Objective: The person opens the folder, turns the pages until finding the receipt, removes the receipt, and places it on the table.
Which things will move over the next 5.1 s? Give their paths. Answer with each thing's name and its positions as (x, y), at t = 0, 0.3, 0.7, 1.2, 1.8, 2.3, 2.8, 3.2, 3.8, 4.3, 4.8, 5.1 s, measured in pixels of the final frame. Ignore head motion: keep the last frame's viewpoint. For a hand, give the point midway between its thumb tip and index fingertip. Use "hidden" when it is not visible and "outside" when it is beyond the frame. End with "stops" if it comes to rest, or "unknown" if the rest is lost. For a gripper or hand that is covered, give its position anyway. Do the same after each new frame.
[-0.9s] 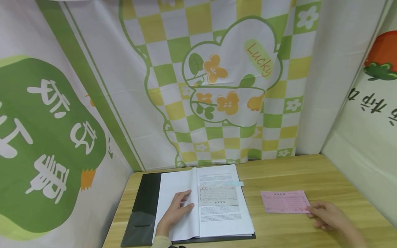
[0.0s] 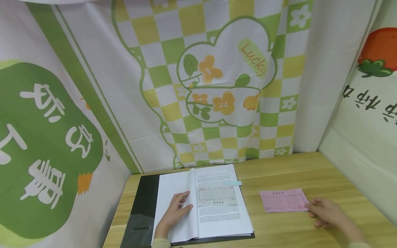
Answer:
right hand: (308, 205) (310, 204) (311, 204) (315, 204) (316, 205) (305, 200) (285, 196) (267, 192) (247, 192) (243, 193) stops

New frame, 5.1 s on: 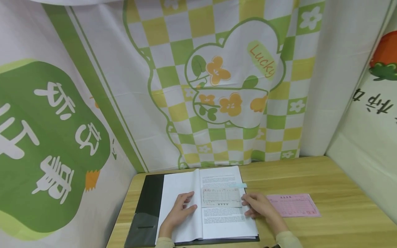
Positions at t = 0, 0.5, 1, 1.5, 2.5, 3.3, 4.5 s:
white paper receipt: (221, 197) (221, 197) (222, 197) (221, 197) (220, 196) (221, 195) (234, 193)

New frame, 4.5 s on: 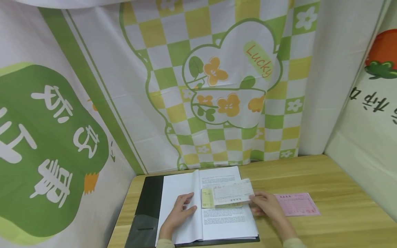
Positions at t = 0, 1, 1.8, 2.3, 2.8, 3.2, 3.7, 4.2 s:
white paper receipt: (233, 193) (256, 191) (279, 196) (293, 198) (296, 203) (296, 206) stops
right hand: (253, 196) (274, 198) (297, 205) (312, 205) (320, 209) stops

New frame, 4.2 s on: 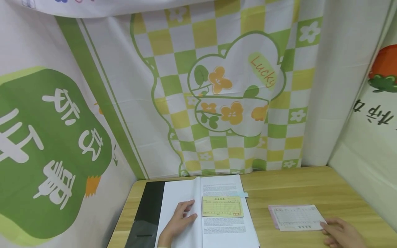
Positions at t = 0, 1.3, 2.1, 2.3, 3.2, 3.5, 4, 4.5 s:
right hand: (324, 221) (333, 217) (290, 205) (281, 204) (250, 206) (248, 206) (246, 204) (244, 204)

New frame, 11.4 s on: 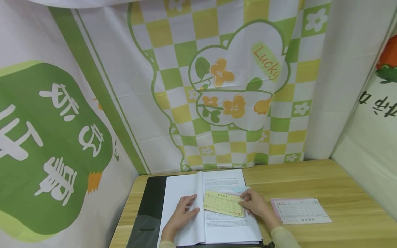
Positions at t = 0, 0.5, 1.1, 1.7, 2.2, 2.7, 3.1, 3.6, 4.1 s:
yellow paper receipt: (224, 204) (224, 205) (228, 205) (233, 206) (244, 203) (262, 202) (278, 205) (292, 206) (298, 208)
right hand: (243, 199) (243, 198) (247, 195) (251, 196) (262, 192) (277, 190) (291, 192) (306, 192) (316, 195)

